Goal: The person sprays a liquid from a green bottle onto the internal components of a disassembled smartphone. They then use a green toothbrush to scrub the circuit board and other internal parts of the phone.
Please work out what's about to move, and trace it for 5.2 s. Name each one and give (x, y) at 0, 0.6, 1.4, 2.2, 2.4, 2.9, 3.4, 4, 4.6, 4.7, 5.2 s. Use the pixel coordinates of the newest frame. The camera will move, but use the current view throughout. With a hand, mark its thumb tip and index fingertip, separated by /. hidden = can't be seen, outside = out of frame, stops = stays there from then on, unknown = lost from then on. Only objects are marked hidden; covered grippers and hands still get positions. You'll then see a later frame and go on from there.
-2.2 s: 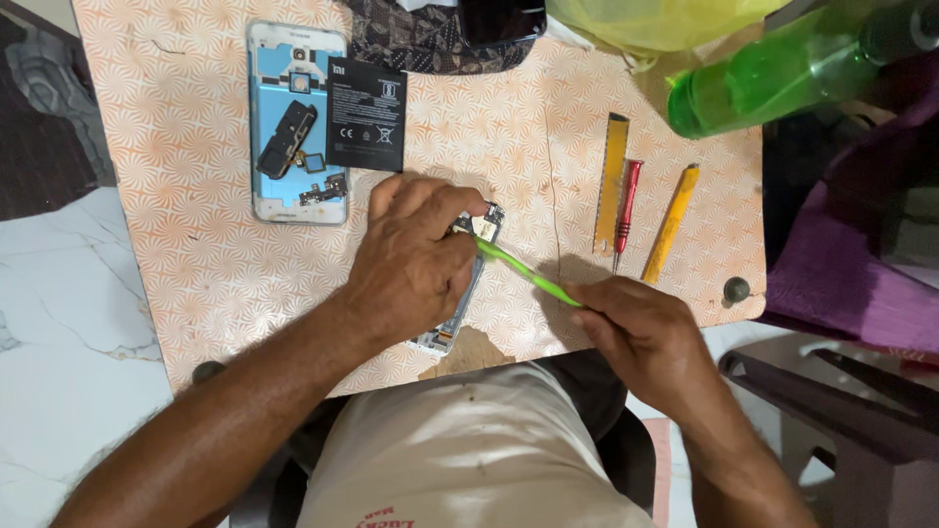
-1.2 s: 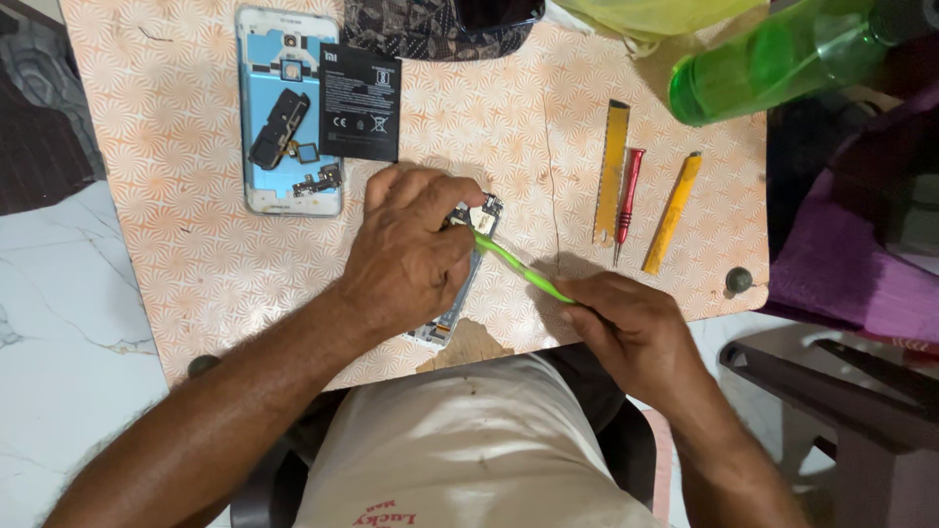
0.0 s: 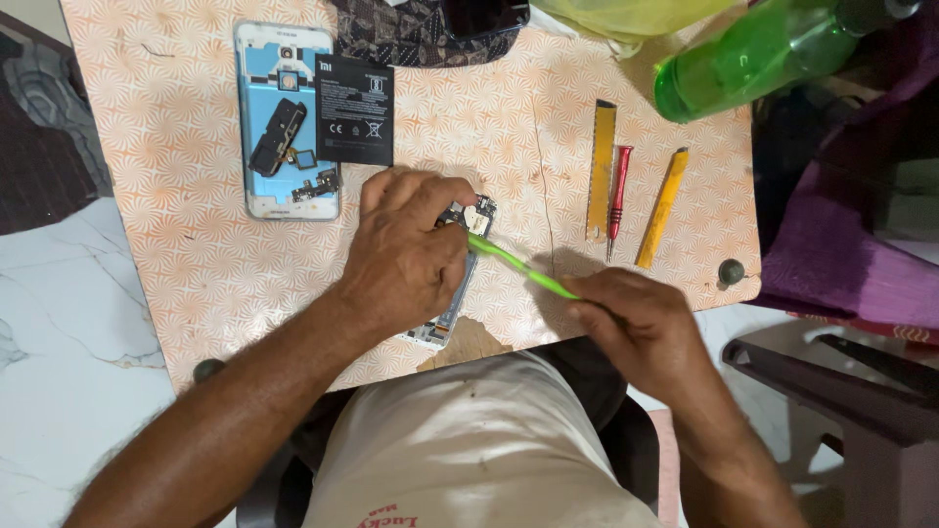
green toothbrush: (531, 273) (553, 266) (505, 267) (504, 269) (510, 267) (508, 236) (510, 220) (499, 226) (487, 240) (509, 211) (503, 246)
left hand: (463, 248)/(454, 257) (418, 251)/(417, 214) (421, 239)/(421, 237) (426, 236)/(426, 230) (426, 234)/(424, 232) (429, 242)/(411, 240) (426, 246)/(407, 253) stops
right hand: (576, 310)/(573, 286) (592, 298)/(589, 273) (536, 300)/(532, 271) (534, 300)/(526, 271) (536, 298)/(527, 272) (540, 267)/(534, 240) (540, 258)/(532, 231) (530, 252)/(523, 226) (527, 259)/(518, 232) (538, 251)/(527, 221) (540, 269)/(537, 238)

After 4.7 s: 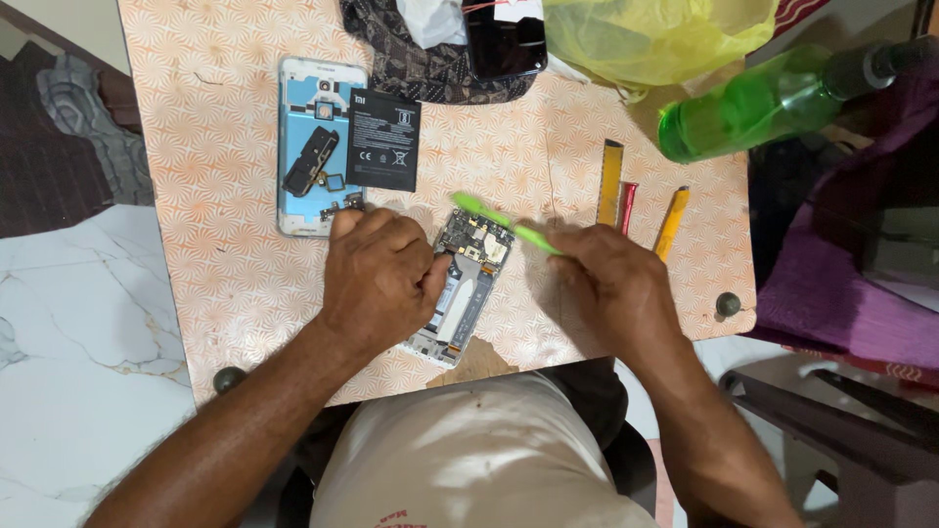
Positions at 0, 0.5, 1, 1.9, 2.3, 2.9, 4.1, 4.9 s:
green toothbrush: (524, 233) (517, 265) (514, 272) (547, 249) (522, 266) (545, 262) (531, 266) (554, 273)
right hand: (550, 272)/(540, 244) (551, 288)/(549, 259) (550, 294)/(548, 265) (567, 290)/(568, 265) (555, 290)/(554, 261) (572, 299)/(571, 273) (572, 296)/(562, 280) (581, 306)/(586, 285)

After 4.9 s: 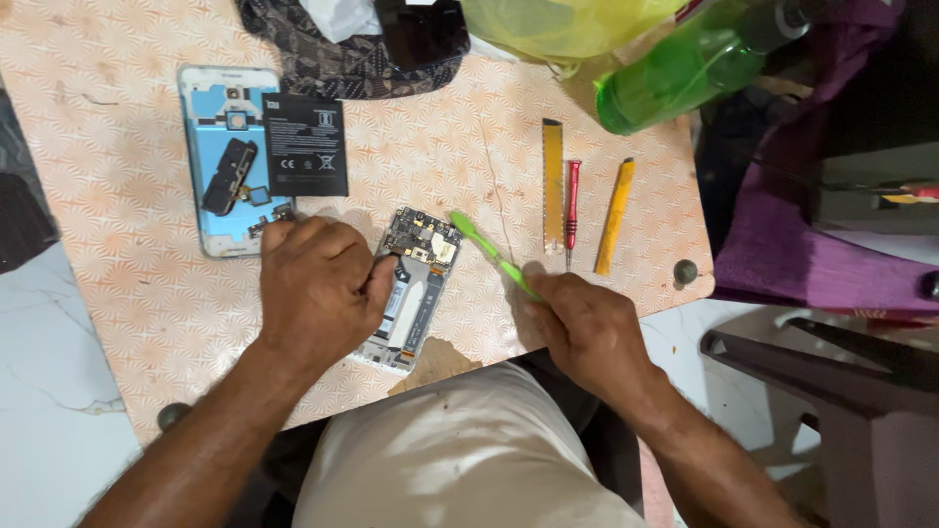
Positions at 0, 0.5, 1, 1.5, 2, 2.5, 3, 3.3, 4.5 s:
green toothbrush: (506, 268) (489, 284) (491, 279) (499, 295) (502, 284) (443, 228) (425, 217) (442, 181) (520, 267)
opened phone frame with circuit board: (406, 290) (409, 286) (407, 298) (408, 293) (403, 291) (408, 279) (403, 284) (416, 273) (406, 228)
left hand: (391, 263)/(368, 274) (390, 261)/(373, 263) (385, 259)/(372, 252) (385, 265)/(368, 260) (383, 267)/(365, 259) (427, 363)/(355, 263) (396, 374)/(362, 286) (402, 371)/(365, 275) (403, 266)/(422, 216)
right hand: (538, 298)/(539, 276) (536, 305)/(529, 286) (530, 305)/(525, 286) (534, 312)/(536, 294) (540, 304)/(532, 285) (460, 258)/(472, 208) (436, 259)/(441, 218) (439, 247)/(455, 225) (520, 297)/(525, 266)

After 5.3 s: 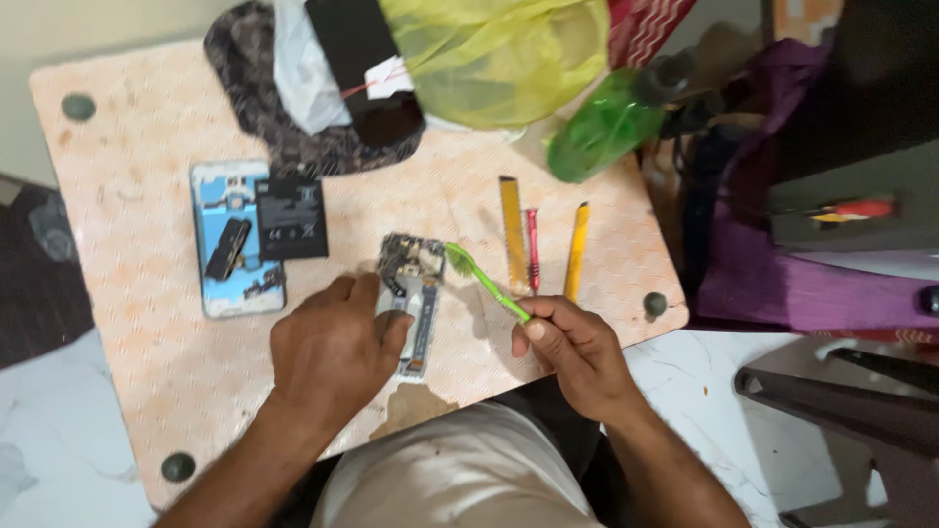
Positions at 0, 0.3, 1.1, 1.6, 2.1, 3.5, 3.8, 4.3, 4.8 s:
green toothbrush: (502, 298) (601, 240) (634, 198) (642, 175) (634, 167) (415, 216) (443, 208) (459, 269) (475, 268)
opened phone frame with circuit board: (409, 304) (398, 349) (398, 349) (398, 349) (398, 349) (403, 302) (416, 315) (343, 314) (394, 353)
left hand: (405, 321)/(376, 282) (448, 264)/(453, 228) (655, 103)/(633, 78) (660, 62)/(682, 73) (654, 63)/(681, 74) (374, 381)/(349, 327) (386, 392)/(340, 317) (347, 351)/(327, 320) (410, 497)/(375, 516)
right hand: (538, 323)/(518, 307) (601, 272)/(588, 244) (637, 236)/(619, 209) (639, 221)/(633, 186) (616, 221)/(623, 184) (429, 266)/(431, 233) (438, 273)/(439, 240) (430, 344)/(438, 302) (455, 343)/(449, 312)

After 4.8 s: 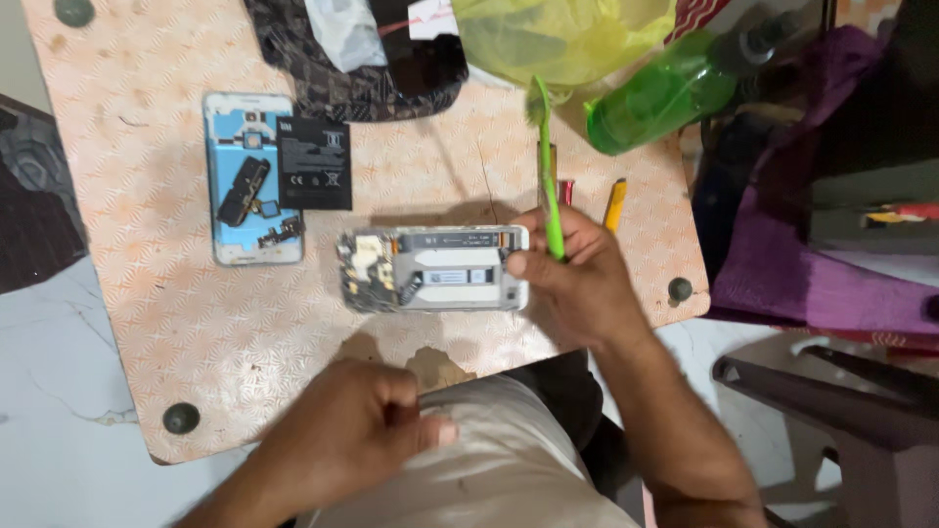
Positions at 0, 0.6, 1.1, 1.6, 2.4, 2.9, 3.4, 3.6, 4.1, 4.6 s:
green toothbrush: (549, 182) (500, 177) (458, 227) (467, 224) (511, 277) (525, 278) (523, 275) (517, 276) (521, 266) (527, 269)
opened phone frame with circuit board: (434, 268) (446, 285) (437, 284) (440, 285) (450, 285) (448, 284) (448, 283) (446, 281) (446, 279) (455, 276)
left hand: (440, 418)/(400, 432) (447, 252)/(465, 251) (449, 242)/(460, 238) (455, 232)/(459, 233) (453, 234)/(457, 232) (453, 236)/(459, 234) (453, 233)/(461, 229) (452, 230)/(458, 225) (454, 229)/(458, 230) (460, 227)/(466, 228)
right hand: (513, 263)/(509, 229) (495, 239)/(505, 202) (463, 255)/(472, 215) (470, 265)/(466, 234) (530, 314)/(527, 271) (540, 310)/(538, 269) (541, 308)/(533, 267) (539, 311)/(532, 271) (545, 302)/(541, 261) (547, 306)/(545, 266)

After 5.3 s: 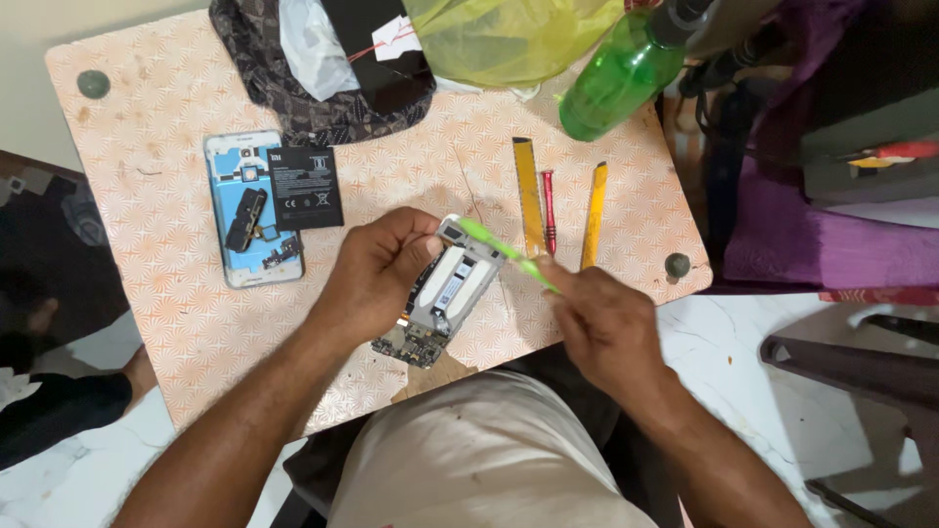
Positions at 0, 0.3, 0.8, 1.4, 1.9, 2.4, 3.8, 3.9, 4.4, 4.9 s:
green toothbrush: (525, 265) (527, 271) (495, 275) (426, 391) hidden hidden (530, 270) (530, 275) (572, 255) (495, 223)
opened phone frame with circuit board: (442, 292) (437, 291) (436, 293) (441, 291) (425, 299) (438, 299) (434, 300) (436, 298) (431, 298) (439, 315)
left hand: (436, 243)/(449, 246) (432, 239)/(443, 241) (431, 245)/(445, 232) (439, 245)/(447, 239) (423, 249)/(429, 247) (441, 250)/(441, 243) (437, 247)/(443, 248) stops
right hand: (554, 301)/(540, 260) (563, 303)/(543, 265) (523, 303)/(514, 267) (484, 333)/(467, 344) (425, 390)/(392, 362) (426, 525)/(374, 488) (563, 293)/(547, 263) (563, 301)/(548, 272) (589, 285)/(581, 256) (504, 267)/(495, 258)

